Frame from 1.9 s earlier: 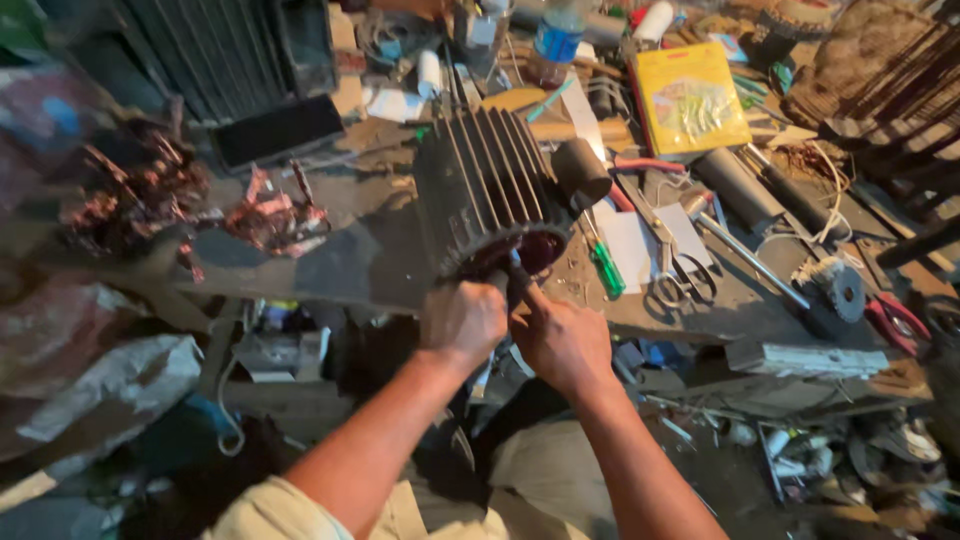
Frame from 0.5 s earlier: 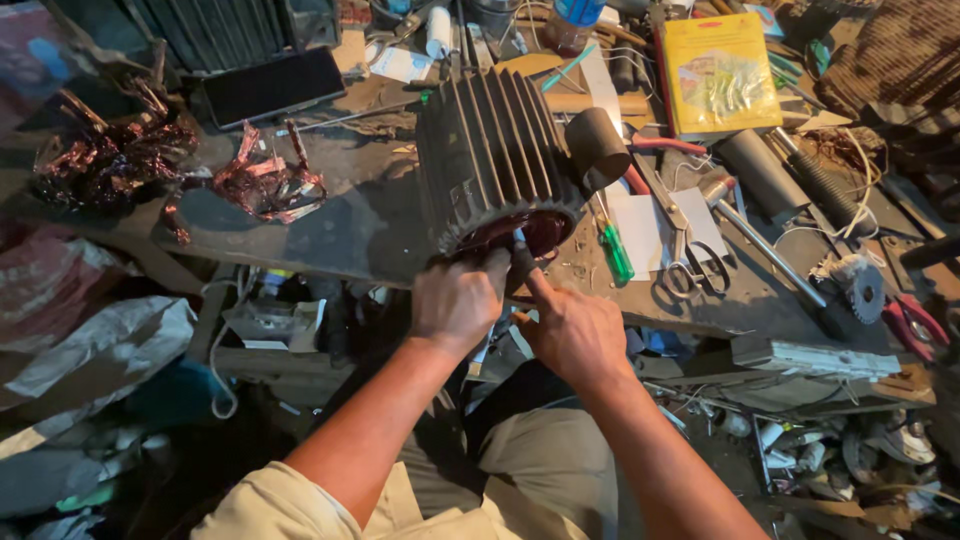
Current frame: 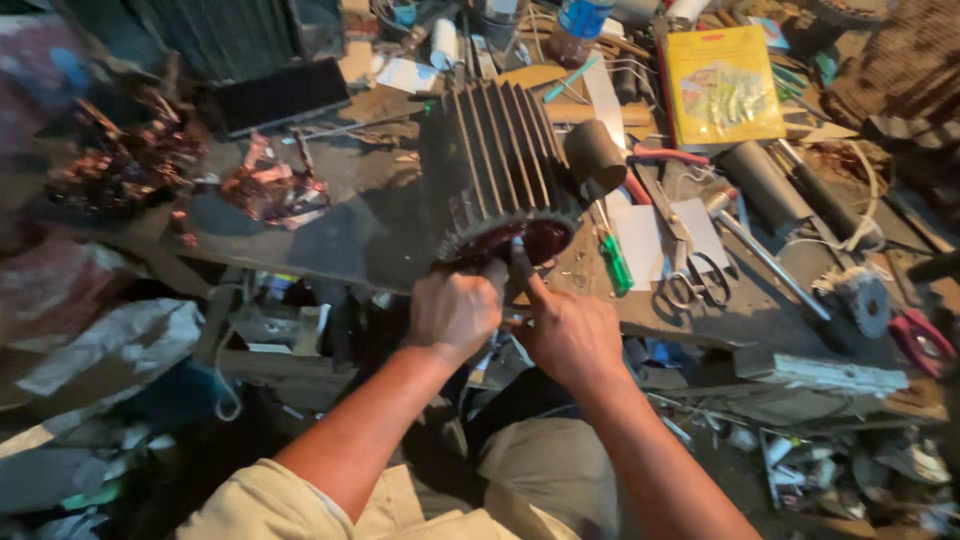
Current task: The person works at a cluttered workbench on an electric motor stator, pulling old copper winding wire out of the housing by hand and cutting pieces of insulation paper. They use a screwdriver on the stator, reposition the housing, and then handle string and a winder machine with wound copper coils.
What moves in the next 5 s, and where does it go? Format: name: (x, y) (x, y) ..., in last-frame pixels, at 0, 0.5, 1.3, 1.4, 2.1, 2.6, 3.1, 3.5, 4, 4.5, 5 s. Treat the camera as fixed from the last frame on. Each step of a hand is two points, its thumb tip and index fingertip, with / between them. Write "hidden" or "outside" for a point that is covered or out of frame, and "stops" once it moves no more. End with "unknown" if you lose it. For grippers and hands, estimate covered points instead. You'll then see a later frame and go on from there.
small finned motor stator housing: (495, 171) (494, 172) (497, 176) (498, 175) (494, 174) (489, 175) (488, 180) (496, 180) (479, 175) (434, 205) (397, 212)
left hand: (497, 279)/(496, 281) (494, 278)/(494, 279) (489, 289)/(485, 297) (493, 287)/(492, 290) (495, 283)/(494, 285) (486, 272)/(486, 273) (489, 286)/(494, 267) (442, 85)/(421, 86) (432, 111)/(408, 126) (390, 143)/(401, 142) (408, 167)/(418, 169)
right hand: (507, 325)/(520, 253) (511, 326)/(517, 250) (512, 327)/(522, 252) (508, 327)/(520, 250) (510, 318)/(523, 280) (524, 301)/(521, 284) (521, 305)/(516, 262) (529, 250)/(608, 204) (466, 228)/(577, 179) (588, 232)/(593, 220) (564, 242)/(577, 239)

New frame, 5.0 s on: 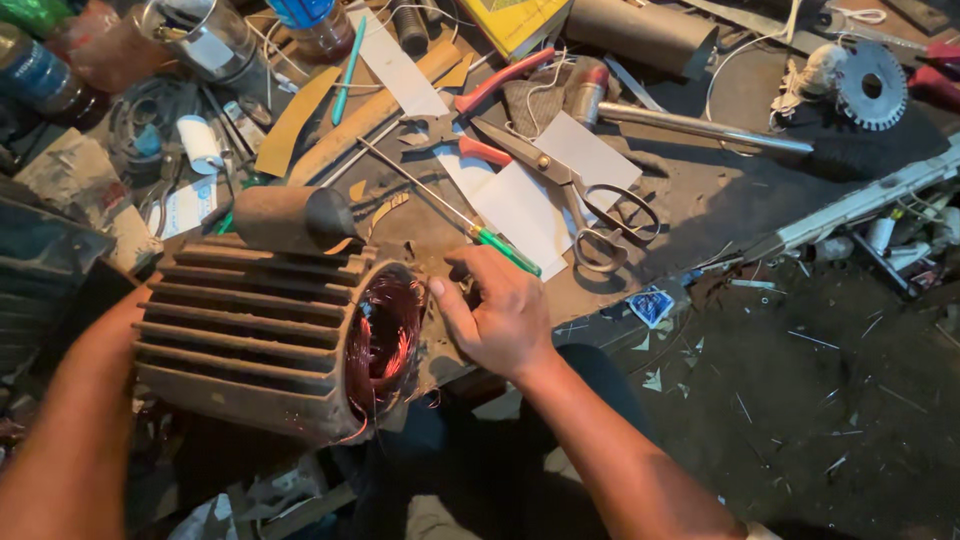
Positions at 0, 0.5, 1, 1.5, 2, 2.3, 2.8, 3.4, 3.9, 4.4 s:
small finned motor stator housing: (278, 342) (281, 338) (282, 330) (262, 340) (280, 329) (294, 327) (315, 295) (304, 289) (294, 298) (248, 330)
long green-handled screwdriver: (468, 225) (468, 225) (468, 225) (468, 225) (468, 225) (468, 225) (468, 225) (468, 225) (470, 217) (609, 369)
left hand: (249, 295)/(269, 282) (249, 293)/(265, 282) (259, 287)/(272, 279) (239, 313)/(252, 307) (252, 298)/(261, 295) (261, 285)/(267, 284) (189, 290)/(145, 278) (187, 237)/(156, 210) (184, 272)/(161, 248) outside/(456, 504)
right hand: (434, 280)/(451, 260) (426, 291)/(447, 270) (408, 307)/(436, 266) (400, 325)/(428, 270) (399, 323)/(416, 252) (398, 314)/(422, 254) (409, 235)/(399, 234) (410, 278)/(393, 262) (505, 231)/(524, 205) (660, 429)/(648, 377)

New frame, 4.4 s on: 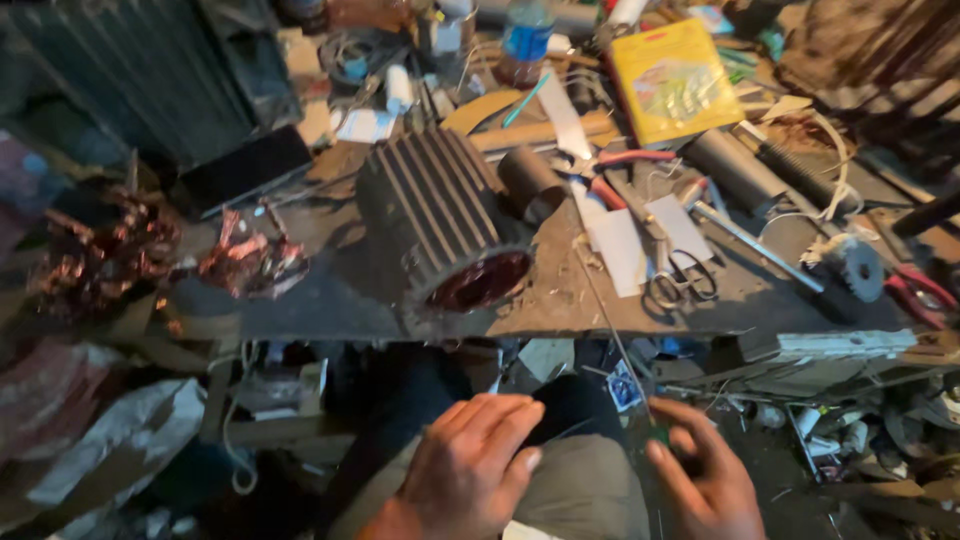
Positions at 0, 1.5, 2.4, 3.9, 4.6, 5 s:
long green-handled screwdriver: (636, 382) (543, 382) (549, 392) (567, 374) (554, 383) (534, 385)
left hand: (534, 454)/(536, 404) (523, 417)/(510, 337) (512, 411)/(510, 332) (524, 399)/(520, 324) (513, 413)/(512, 331) (497, 420)/(503, 331)
right hand: (650, 448)/(654, 406) (584, 467)/(561, 408) (580, 455)/(563, 398) (608, 439)/(588, 387) (591, 460)/(570, 390) (572, 478)/(551, 399)

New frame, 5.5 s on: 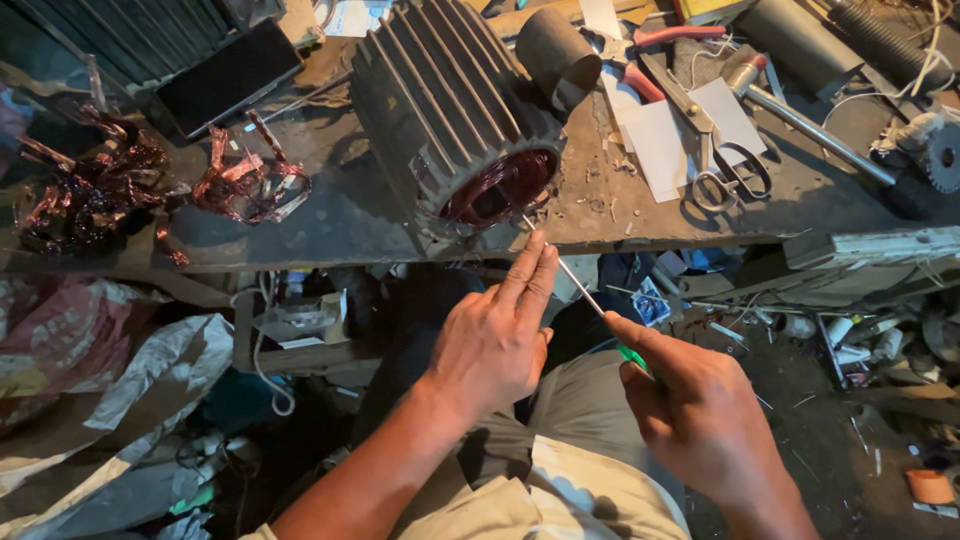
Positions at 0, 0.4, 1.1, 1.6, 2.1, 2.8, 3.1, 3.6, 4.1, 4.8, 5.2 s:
long green-handled screwdriver: (594, 305) (583, 296) (574, 298) (570, 303) (580, 306) (577, 304) (577, 308) (574, 302) (576, 305) (560, 305) (551, 290)
left hand: (543, 337)/(545, 244) (540, 332)/(537, 238) (524, 343)/(528, 239) (520, 343)/(526, 243) (529, 344)/(534, 246) (527, 345)/(533, 245) (531, 344)/(536, 249) (527, 338)/(533, 245) (511, 332)/(531, 245) (514, 334)/(522, 244) (526, 331)/(515, 237)
right hand: (625, 377)/(609, 316) (620, 367)/(600, 310) (610, 383)/(589, 315) (605, 386)/(582, 311) (609, 378)/(595, 316) (609, 376)/(587, 316) (606, 378)/(591, 319) (608, 376)/(587, 314) (613, 376)/(590, 318) (595, 384)/(572, 320) (581, 365)/(565, 310)

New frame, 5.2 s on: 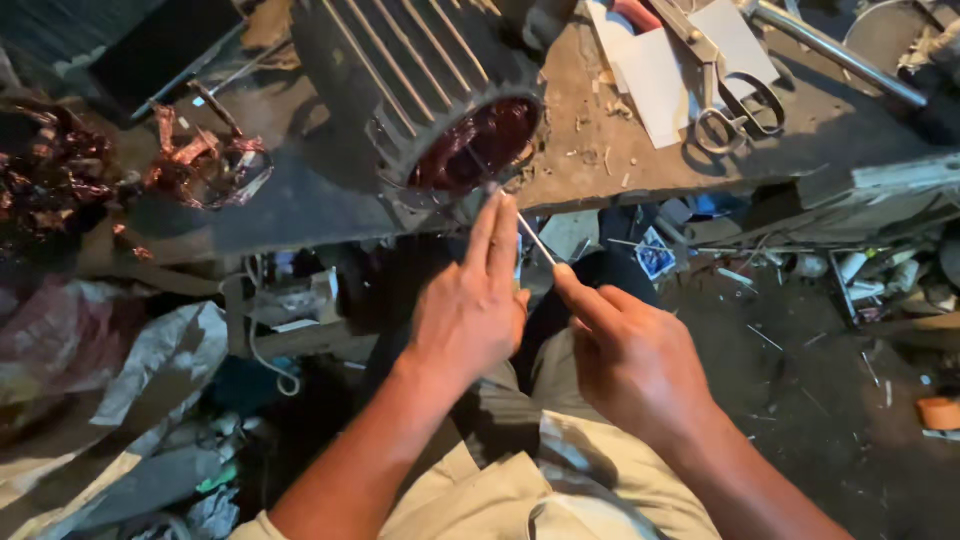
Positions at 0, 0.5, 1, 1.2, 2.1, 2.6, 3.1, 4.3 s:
small finned motor stator housing: (422, 81) (422, 81) (422, 81) (422, 81) (419, 66) (420, 58) (420, 56) (401, 18)
long green-handled screwdriver: (545, 252) (495, 206) (473, 183) (478, 190) (645, 138) (600, 88) stops
left hand: (522, 296)/(502, 196) (492, 318)/(485, 226) (427, 124)/(407, 49) (431, 66)/(423, 12) (425, 195)/(350, 65) (449, 167)/(328, 45) (441, 176)/(319, 49) (403, 214)/(333, 142)
right hand: (582, 329)/(561, 272) (529, 281)/(512, 224) (500, 245)/(485, 196) (501, 241)/(491, 198) (645, 186)/(660, 156) (464, 216)/(465, 183) (455, 213)/(454, 193) (481, 237)/(490, 220)

